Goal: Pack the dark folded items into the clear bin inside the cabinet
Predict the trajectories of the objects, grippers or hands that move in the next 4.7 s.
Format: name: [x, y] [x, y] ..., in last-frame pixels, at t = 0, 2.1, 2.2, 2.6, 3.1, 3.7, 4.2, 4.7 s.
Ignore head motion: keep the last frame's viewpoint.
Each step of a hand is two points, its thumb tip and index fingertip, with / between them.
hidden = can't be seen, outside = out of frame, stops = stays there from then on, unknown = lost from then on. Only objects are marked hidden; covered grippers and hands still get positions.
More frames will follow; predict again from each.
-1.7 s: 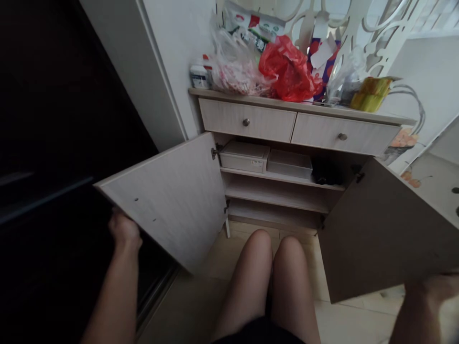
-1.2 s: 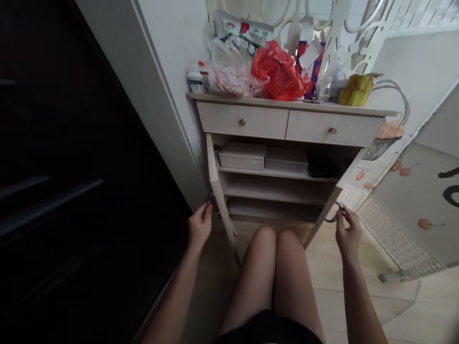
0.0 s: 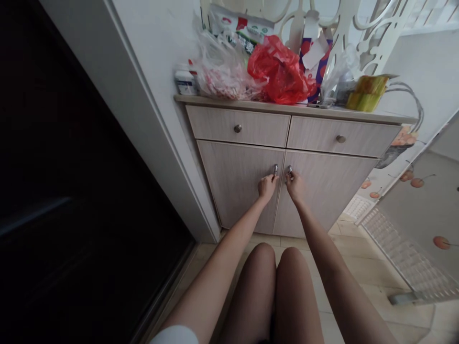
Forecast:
left-hinged wooden cabinet door: [242, 188] [241, 192] [241, 192] [241, 192] [242, 191] [239, 198] [195, 219] [162, 215]
right-hinged wooden cabinet door: [323, 196] [324, 200] [324, 200] [324, 200] [322, 199] [329, 207] [359, 223] [396, 242]
left hand: [277, 177]/[275, 181] [271, 179]/[268, 193] [267, 177]/[266, 194] [268, 171]/[270, 190] [275, 169]/[273, 179] [255, 190]/[261, 204] [134, 241]/[171, 233] [118, 250]/[110, 233]
right hand: [287, 174]/[286, 175] [292, 180]/[295, 189] [294, 179]/[297, 191] unknown

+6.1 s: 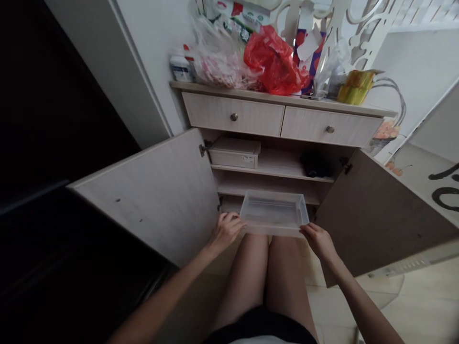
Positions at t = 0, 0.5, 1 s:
left hand: [243, 225]/[248, 226] [245, 222]/[245, 212] [244, 225]/[248, 218]
right hand: [302, 229]/[298, 231] [298, 217]/[299, 214] unknown

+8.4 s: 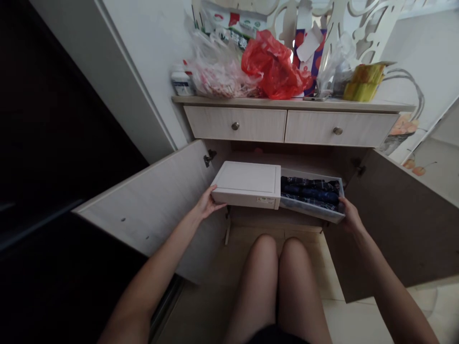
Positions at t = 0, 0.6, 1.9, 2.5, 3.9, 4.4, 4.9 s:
left-hinged wooden cabinet door: [161, 205] [161, 205] [161, 205] [161, 205] [161, 205] [191, 219] [240, 195]
right-hinged wooden cabinet door: [391, 227] [391, 227] [391, 227] [391, 227] [391, 227] [357, 222] [322, 197]
white box sleeve: [247, 184] [262, 196] [282, 167] [280, 160] [283, 157] [283, 157] hidden
left hand: [216, 188]/[220, 187] [230, 197]/[234, 195] [260, 166]/[259, 171] [262, 167]/[262, 167] unknown
right hand: [337, 199]/[334, 198] [323, 197]/[317, 197] unknown

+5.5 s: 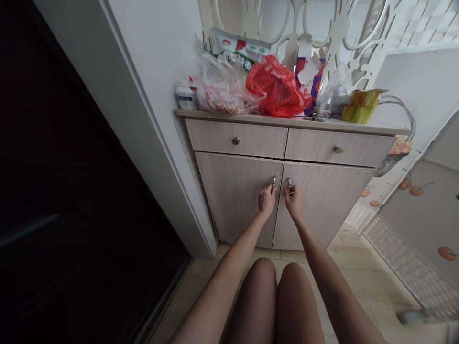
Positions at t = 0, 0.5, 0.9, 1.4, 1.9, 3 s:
left hand: [275, 189]/[275, 191] [274, 186]/[276, 187] [274, 186]/[276, 188] [273, 190]/[274, 188] [264, 220]/[263, 204] [271, 197]/[272, 197]
right hand: [286, 186]/[287, 192] [285, 183]/[286, 188] [285, 184]/[286, 188] [290, 187]/[291, 190] [300, 227]/[303, 204] [291, 197]/[290, 195]

